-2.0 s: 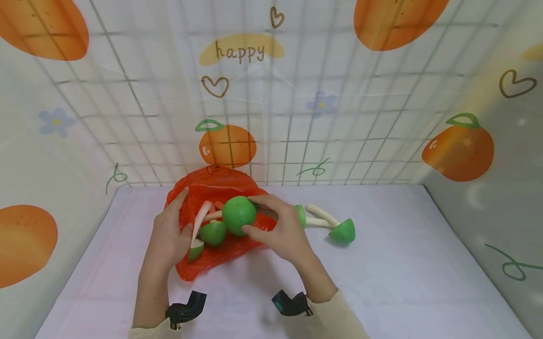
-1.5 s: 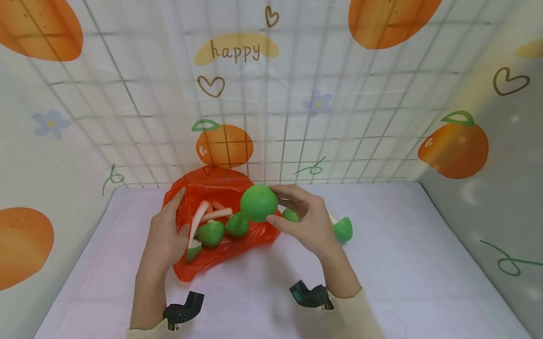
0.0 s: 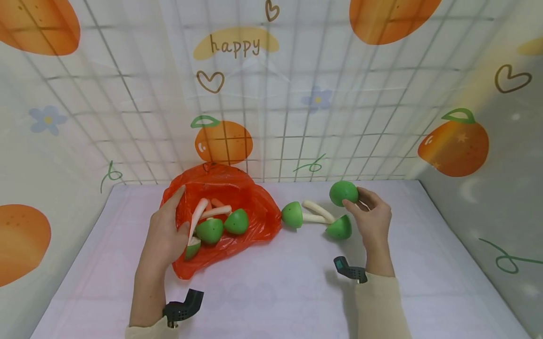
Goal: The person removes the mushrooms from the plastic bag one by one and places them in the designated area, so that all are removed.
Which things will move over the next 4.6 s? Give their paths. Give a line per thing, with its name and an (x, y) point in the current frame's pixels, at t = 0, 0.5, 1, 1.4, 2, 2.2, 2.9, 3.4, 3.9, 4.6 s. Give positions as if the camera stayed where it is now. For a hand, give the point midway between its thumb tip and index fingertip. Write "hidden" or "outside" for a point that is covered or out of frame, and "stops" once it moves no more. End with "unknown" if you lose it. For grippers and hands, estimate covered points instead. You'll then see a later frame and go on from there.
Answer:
green-capped toy mushroom: (344, 194) (346, 196) (340, 203) stops
right hand: (364, 192) (365, 196) (362, 199) (363, 200) (364, 196) (365, 195) (350, 185) (316, 188) (286, 198) (263, 217)

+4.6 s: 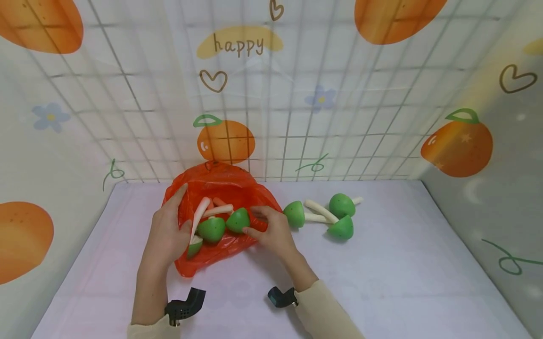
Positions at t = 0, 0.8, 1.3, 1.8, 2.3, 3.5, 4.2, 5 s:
green-capped toy mushroom: (238, 220) (238, 220) (238, 219) (238, 219) (242, 216) (244, 220) (253, 210) (261, 202)
right hand: (265, 217) (262, 218) (261, 217) (261, 217) (266, 212) (266, 216) (277, 208) (285, 200)

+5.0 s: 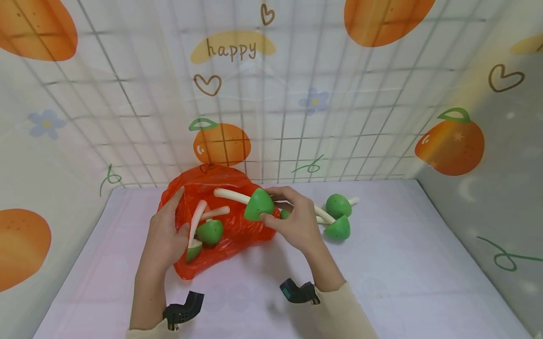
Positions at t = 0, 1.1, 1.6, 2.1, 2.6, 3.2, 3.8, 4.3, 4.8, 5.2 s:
green-capped toy mushroom: (256, 203) (321, 181) (352, 180) (371, 188) (377, 198) (377, 205) (379, 210) (373, 215) (367, 215) (364, 215)
right hand: (280, 201) (345, 182) (374, 180) (391, 186) (398, 197) (398, 204) (399, 209) (393, 213) (389, 214) (384, 215)

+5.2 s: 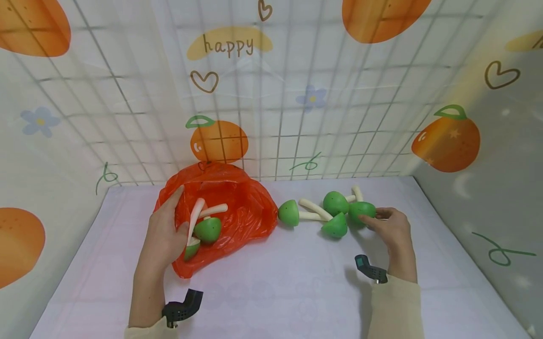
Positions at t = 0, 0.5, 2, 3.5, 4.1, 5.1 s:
left hand: (208, 202) (207, 202) (202, 203) (197, 201) stops
right hand: (381, 212) (382, 212) (373, 197) (271, 209) (246, 208) (224, 203)

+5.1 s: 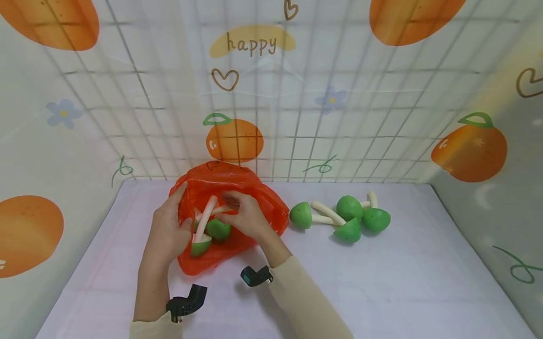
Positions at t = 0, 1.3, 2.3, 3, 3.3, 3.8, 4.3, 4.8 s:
green-capped toy mushroom: (200, 235) (199, 236) (205, 240) (207, 242) (207, 243) (209, 242) (215, 233) (233, 219)
right hand: (237, 202) (236, 206) (248, 220) (247, 229) (244, 233) (244, 233) (252, 224) (274, 212)

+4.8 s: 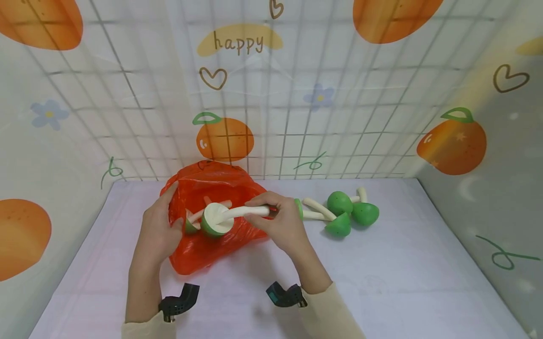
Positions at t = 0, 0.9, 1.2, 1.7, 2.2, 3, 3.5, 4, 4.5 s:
green-capped toy mushroom: (224, 217) (276, 185) (292, 178) (310, 178) (317, 182) (321, 187) (322, 189) stops
right hand: (265, 208) (318, 185) (331, 182) (342, 183) (346, 187) (347, 189) (348, 192) (350, 194) (352, 196)

